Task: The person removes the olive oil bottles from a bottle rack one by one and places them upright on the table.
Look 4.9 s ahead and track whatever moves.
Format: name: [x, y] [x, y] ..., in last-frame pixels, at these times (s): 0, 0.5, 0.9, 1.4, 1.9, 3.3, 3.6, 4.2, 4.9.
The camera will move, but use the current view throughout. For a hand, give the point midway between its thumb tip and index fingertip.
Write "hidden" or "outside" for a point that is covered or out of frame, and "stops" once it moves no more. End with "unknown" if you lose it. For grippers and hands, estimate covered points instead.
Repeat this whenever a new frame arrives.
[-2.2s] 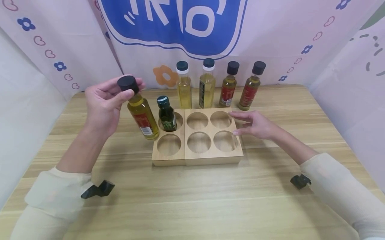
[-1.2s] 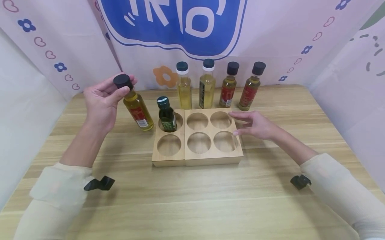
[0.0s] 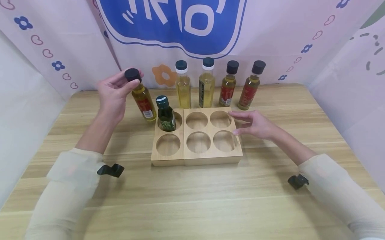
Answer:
olive oil bottle with red label and black cap: [142, 98] [145, 95] [146, 96] [149, 94] [154, 93] [155, 92] [155, 92] [153, 90] [153, 90]
left hand: [133, 73] [136, 71] [138, 73] [142, 72] [147, 73] [148, 76] [145, 78] [140, 85] [152, 96]

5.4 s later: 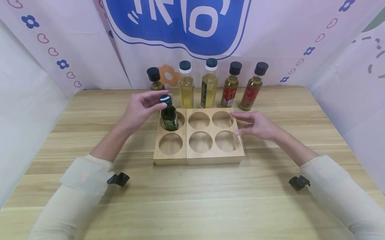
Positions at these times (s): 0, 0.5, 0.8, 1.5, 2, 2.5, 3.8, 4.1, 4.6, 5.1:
small dark green olive oil bottle: [169, 115] [169, 115] [169, 115] [170, 114] [170, 113] [167, 111] [160, 106] [154, 102] [149, 98] [144, 98]
left hand: [163, 98] [165, 98] [165, 98] [165, 97] [165, 95] [162, 91] [150, 81] [145, 76] [138, 70] [133, 70]

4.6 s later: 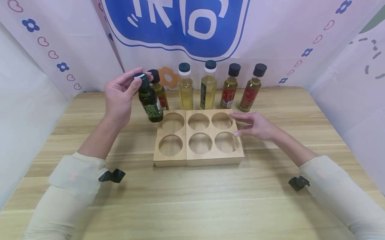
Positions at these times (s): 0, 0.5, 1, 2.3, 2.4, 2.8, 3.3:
small dark green olive oil bottle: [149, 100] [144, 99] [140, 101] [136, 102] stops
left hand: [138, 72] [133, 72] [130, 74] [125, 80] [125, 80] stops

